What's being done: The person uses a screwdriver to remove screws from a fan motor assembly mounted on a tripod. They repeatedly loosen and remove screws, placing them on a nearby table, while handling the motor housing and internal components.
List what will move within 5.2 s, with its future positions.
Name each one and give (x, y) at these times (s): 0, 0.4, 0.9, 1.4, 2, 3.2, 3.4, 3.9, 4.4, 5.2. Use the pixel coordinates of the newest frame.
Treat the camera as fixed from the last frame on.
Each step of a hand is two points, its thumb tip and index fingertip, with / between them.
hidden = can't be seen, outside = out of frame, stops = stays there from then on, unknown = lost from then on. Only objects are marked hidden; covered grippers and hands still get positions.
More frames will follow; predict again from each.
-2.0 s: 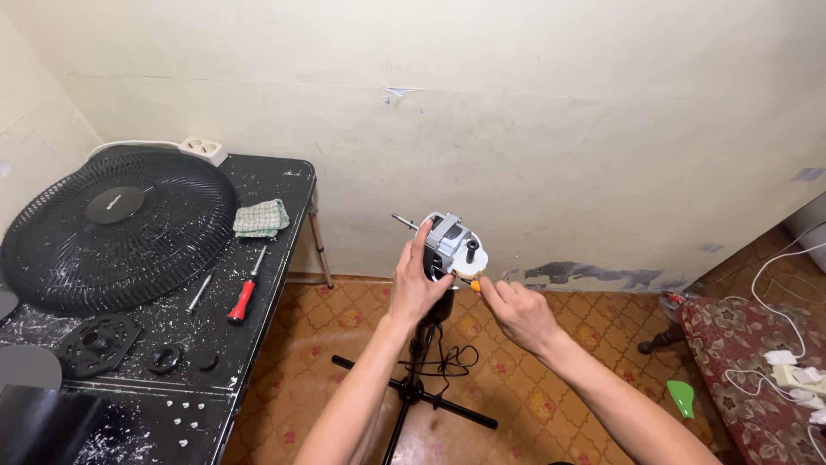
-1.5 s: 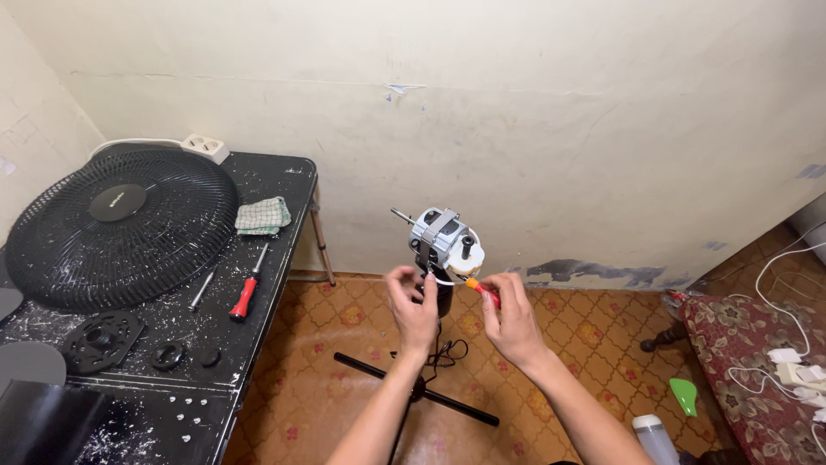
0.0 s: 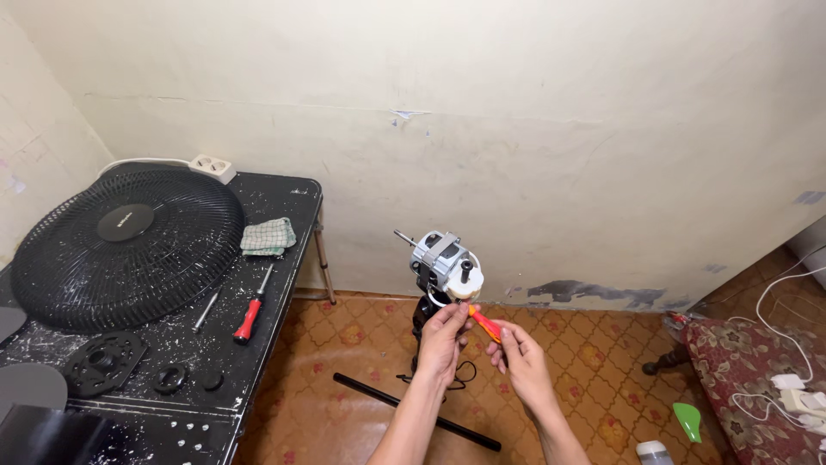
red and orange screwdriver: (480, 318) (477, 310) (480, 311) (475, 309) (480, 311) (476, 308) stops
left hand: (464, 306)/(470, 307) (470, 307)/(472, 308) (471, 308)/(476, 295) (474, 306)/(476, 304) (476, 311)/(478, 298) (424, 291)/(449, 283) (422, 289)/(450, 282) (448, 295)/(450, 281) (462, 295)/(452, 277) (466, 298)/(448, 277)
right hand: (505, 332)/(491, 324) (494, 333)/(499, 316) (506, 333)/(501, 316) (490, 337)/(488, 322) (497, 335)/(497, 318) (490, 329)/(491, 316) (482, 328)/(483, 315) (496, 327)/(477, 310) (505, 312)/(488, 302) (484, 337)/(488, 307)

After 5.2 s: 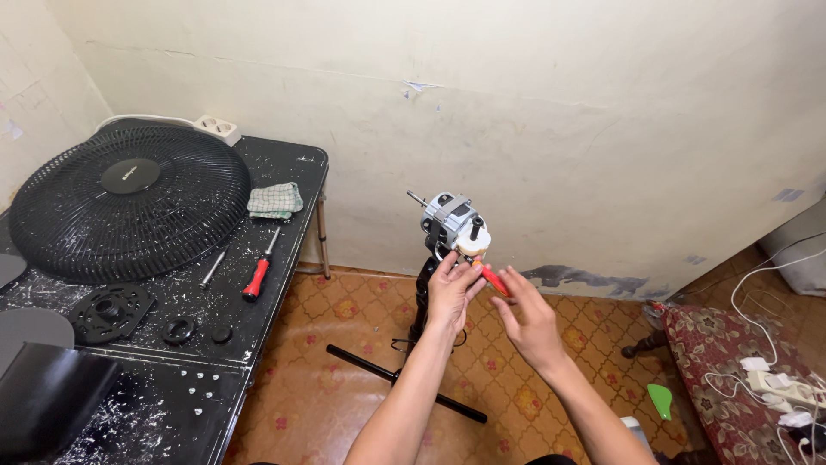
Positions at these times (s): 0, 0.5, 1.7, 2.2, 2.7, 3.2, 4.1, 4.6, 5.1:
red and orange screwdriver: (487, 273) (489, 278) (487, 281) (486, 278) (480, 278) (485, 276) (486, 282) (487, 287) (483, 289)
left hand: (477, 267)/(459, 248) (479, 271)/(462, 250) (478, 273)/(464, 250) (440, 267)/(453, 257) (454, 262)/(458, 255) (471, 266)/(458, 252) (457, 258)/(461, 256) stops
right hand: (497, 301)/(503, 273) (519, 291)/(499, 285) (510, 298)/(500, 286) (501, 294)/(498, 280) (501, 308)/(486, 291) (517, 285)/(493, 290) (491, 306)/(498, 287) (493, 308)/(496, 288) (485, 312)/(491, 290)

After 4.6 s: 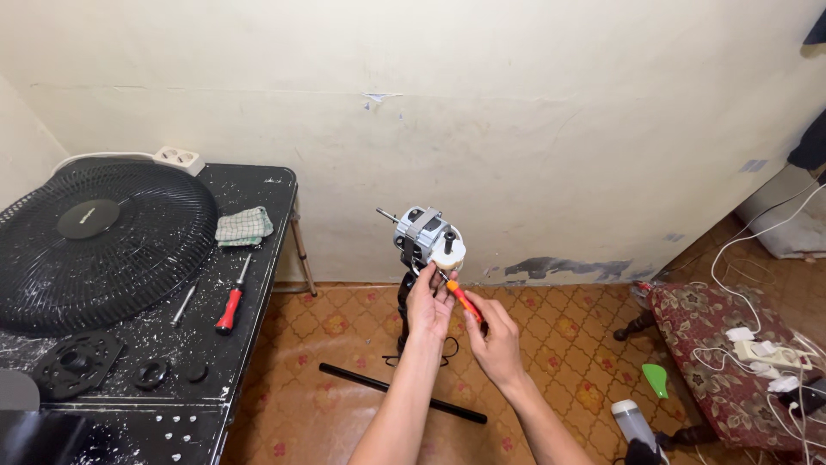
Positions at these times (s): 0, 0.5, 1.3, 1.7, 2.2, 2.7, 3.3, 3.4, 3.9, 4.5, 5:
red and orange screwdriver: (458, 293) (455, 296) (457, 298) (458, 291) (459, 280) (454, 282) (461, 285) (461, 284) (457, 291) (462, 307) (467, 312)
fan motor on black stand: (429, 235) (429, 235) (429, 235) (429, 235) (429, 235) (429, 235) (429, 235) (429, 235) (429, 235) (439, 246) (447, 250)
left hand: (430, 266)/(438, 264) (431, 268)/(436, 264) (429, 271)/(437, 267) (414, 273)/(433, 265) (417, 271)/(431, 267) (417, 269)/(429, 263) (442, 273)/(432, 264) (442, 274)/(432, 263) (428, 264)/(434, 263) (439, 279)/(446, 277) (446, 279)/(450, 281)
right hand: (467, 313)/(468, 293) (458, 319)/(462, 297) (460, 316)/(463, 295) (463, 308)/(465, 287) (467, 292)/(465, 274) (466, 301)/(455, 287) (491, 287)/(478, 283) (486, 291)/(473, 295) (467, 309)/(469, 293) (459, 319)/(463, 290) (463, 318)/(464, 296)

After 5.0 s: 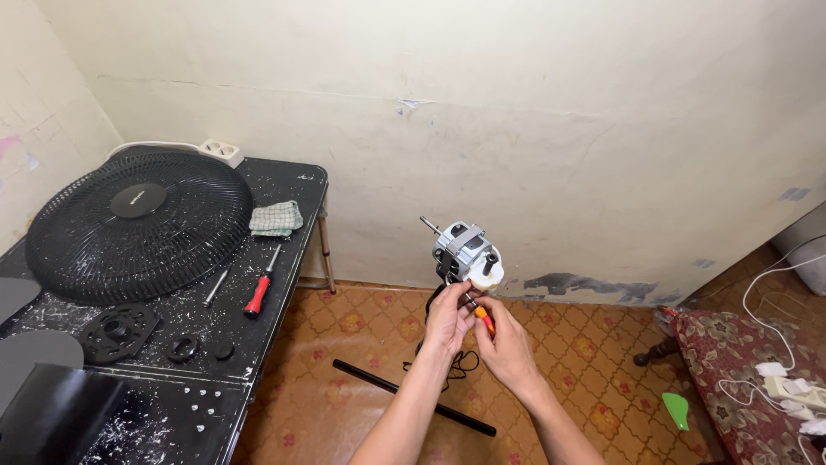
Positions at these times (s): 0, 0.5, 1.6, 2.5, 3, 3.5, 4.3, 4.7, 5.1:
red and orange screwdriver: (483, 315) (513, 272) (486, 284) (475, 309) (506, 315) (505, 319) (481, 315) (423, 319) (401, 320)
small silver screw: hidden hidden (458, 273) (451, 300) (441, 287) (440, 283) (426, 294) (399, 311) (361, 334)
left hand: (463, 283)/(467, 286) (460, 282)/(466, 283) (456, 282)/(452, 274) (400, 267)/(462, 238) (384, 259)/(444, 224) (380, 257)/(445, 222) (370, 266)/(432, 234) (357, 284)/(410, 257) (372, 328)/(383, 316)
right hand: (478, 320)/(481, 300) (481, 283)/(501, 243) (466, 276)/(465, 269) (461, 309)/(461, 292) (485, 303)/(469, 306) (515, 305)/(492, 293) (461, 315)/(461, 303) (407, 324)/(403, 305) (384, 326)/(377, 317)

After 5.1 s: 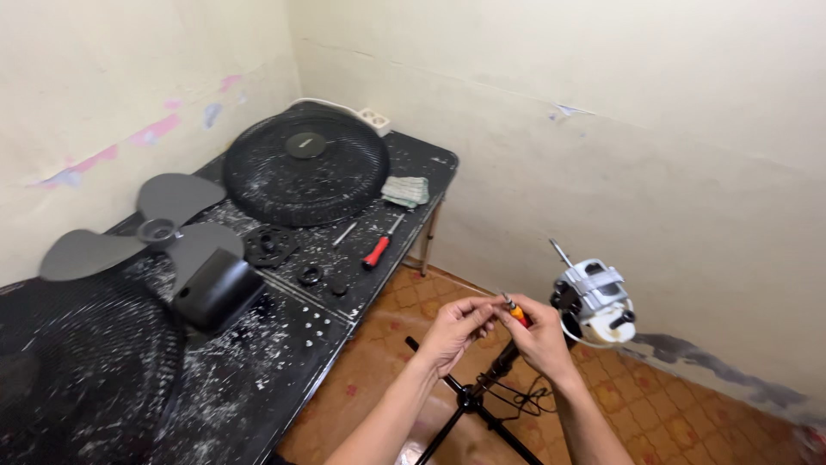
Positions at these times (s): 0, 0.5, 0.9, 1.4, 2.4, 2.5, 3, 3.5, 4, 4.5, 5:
red and orange screwdriver: (518, 313) (498, 313) (527, 312) (522, 308) (508, 310) (495, 318) (397, 319) (397, 316) (483, 330) (603, 346) (652, 352)
fan motor on black stand: (596, 296) (596, 296) (596, 296) (596, 296) (596, 296) (596, 296) (596, 296) (596, 296) (596, 296) (596, 296) (609, 275)
small silver screw: (475, 311) (426, 320) hidden hidden hidden hidden hidden hidden hidden (304, 323) (304, 323)
left hand: (487, 309)/(499, 303) (426, 327)/(429, 320) (315, 316)/(317, 310) (298, 330)/(297, 326) (298, 338)/(295, 329) (300, 337)/(296, 329) (297, 337)/(294, 327) (279, 339)/(284, 322) (310, 300)/(317, 289) (561, 321)/(554, 255) (622, 326)/(627, 264)
right hand: (500, 312)/(495, 301) (485, 315)/(478, 302) (518, 317)/(509, 291) (513, 315)/(505, 294) (501, 319)/(492, 300) (480, 318)/(473, 312) (385, 321)/(379, 319) (385, 317)/(376, 321) (485, 327)/(475, 323) (603, 351)/(597, 329) (650, 368)/(641, 345)

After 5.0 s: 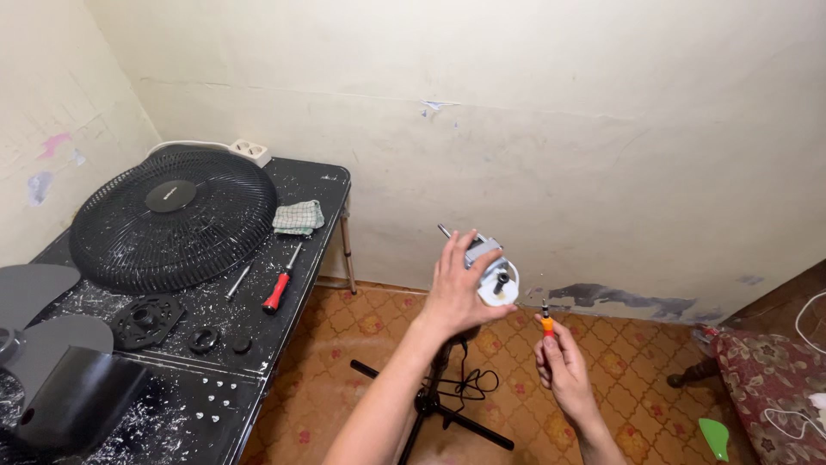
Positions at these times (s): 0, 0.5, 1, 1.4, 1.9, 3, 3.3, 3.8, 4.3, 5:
red and orange screwdriver: (547, 324) (528, 314) (506, 280) (529, 281) (521, 274) (526, 300) (554, 289) (509, 298) stops
fan motor on black stand: (488, 266) (461, 241) (463, 244) (466, 245) (473, 246) (484, 258) (483, 257) (481, 250) stops
left hand: (510, 311)/(497, 253) (479, 278)/(471, 224) (486, 282)/(473, 230) (489, 285)/(454, 219) (478, 311)/(456, 282) (503, 299)/(495, 237) (500, 299)/(497, 242) (494, 290)/(497, 239) (500, 297)/(497, 244) (503, 294)/(498, 244)
right hand: (548, 341)/(538, 320) (508, 317)/(514, 323) (511, 292)/(502, 282) (517, 277)/(508, 278) (504, 272)/(505, 279) (522, 299)/(510, 292) (543, 294)/(536, 290) (518, 296)/(496, 301) (516, 288)/(494, 294) (516, 288)/(500, 295)

